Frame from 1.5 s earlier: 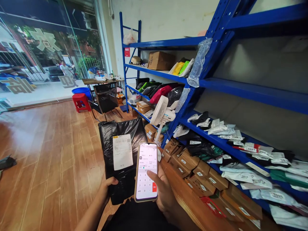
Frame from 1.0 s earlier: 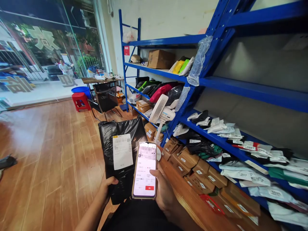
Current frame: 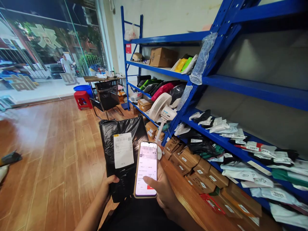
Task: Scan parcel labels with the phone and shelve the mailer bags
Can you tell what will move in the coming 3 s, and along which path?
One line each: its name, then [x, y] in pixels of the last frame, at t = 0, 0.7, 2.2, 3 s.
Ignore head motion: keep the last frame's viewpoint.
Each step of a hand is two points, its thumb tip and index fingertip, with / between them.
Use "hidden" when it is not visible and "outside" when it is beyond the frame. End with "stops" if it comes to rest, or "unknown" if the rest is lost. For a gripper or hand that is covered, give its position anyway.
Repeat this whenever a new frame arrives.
smartphone in tan case: [147, 169] [147, 169] [149, 160] [148, 156]
large black mailer bag with yellow-marked label: [123, 155] [125, 154] [128, 148] [129, 147]
left hand: [117, 179]/[121, 166] [118, 178]/[123, 165] [121, 170]/[125, 161] [124, 168]/[127, 158]
right hand: [144, 176]/[148, 154] [143, 176]/[149, 153] [147, 164]/[151, 147] [148, 163]/[150, 144]

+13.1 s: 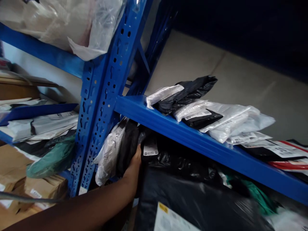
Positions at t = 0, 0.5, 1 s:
left hand: [142, 165]/[150, 154] [145, 149]/[147, 143] [142, 151]/[146, 151]

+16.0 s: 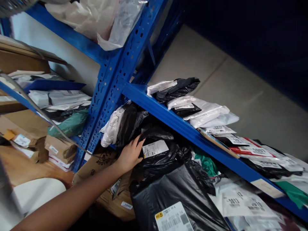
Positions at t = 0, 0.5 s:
crumpled black mailer bag with white label: [159, 154] [158, 147]

